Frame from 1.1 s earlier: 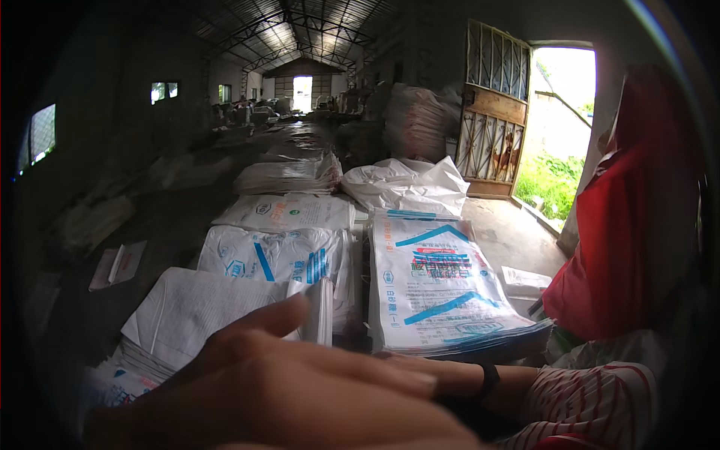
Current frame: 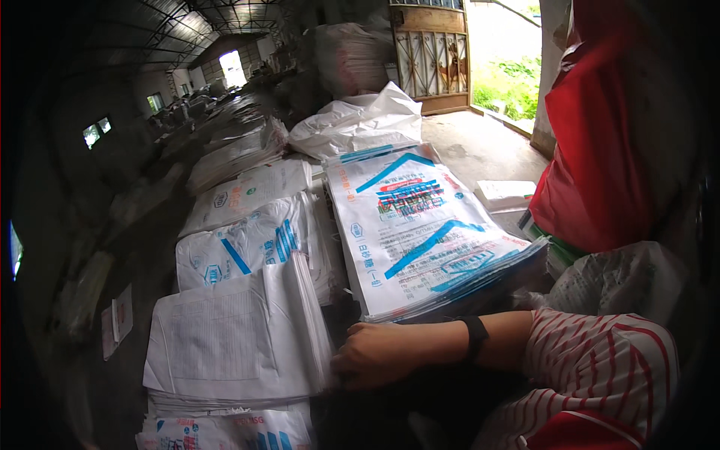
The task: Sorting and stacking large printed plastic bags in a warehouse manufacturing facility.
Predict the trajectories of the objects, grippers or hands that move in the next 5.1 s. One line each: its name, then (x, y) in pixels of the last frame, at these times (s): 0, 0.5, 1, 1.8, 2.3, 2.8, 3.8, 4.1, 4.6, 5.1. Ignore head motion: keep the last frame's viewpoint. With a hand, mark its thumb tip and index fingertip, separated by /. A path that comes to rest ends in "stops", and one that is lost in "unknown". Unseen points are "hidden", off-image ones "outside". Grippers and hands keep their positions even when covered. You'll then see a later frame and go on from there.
stack of white woven bags with blue chevron print: (422, 234) (422, 234) (426, 242) (426, 248) (426, 238) (431, 227) stops
right hand: (354, 384)/(340, 371) (417, 251)/(411, 237) (519, 247)/(521, 252) (528, 235)/(525, 240) (535, 253)/(529, 269) (485, 209)/(481, 204) (358, 369)/(357, 358) (359, 373)/(360, 362) (357, 365)/(359, 358) (356, 374)/(343, 368)

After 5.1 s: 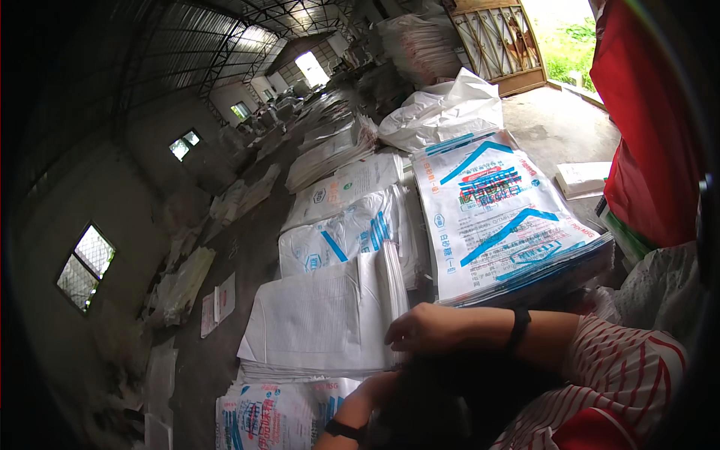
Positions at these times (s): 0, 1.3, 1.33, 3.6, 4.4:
left hand: (405, 387)/(416, 375) (395, 416)/(392, 417) (399, 418)/(396, 418) (394, 420)/(388, 410) (385, 410)/(381, 396)
right hand: (405, 343)/(398, 338) (433, 336)/(433, 336) (434, 338)/(434, 338) (421, 348)/(407, 331) (402, 389)/(396, 379)

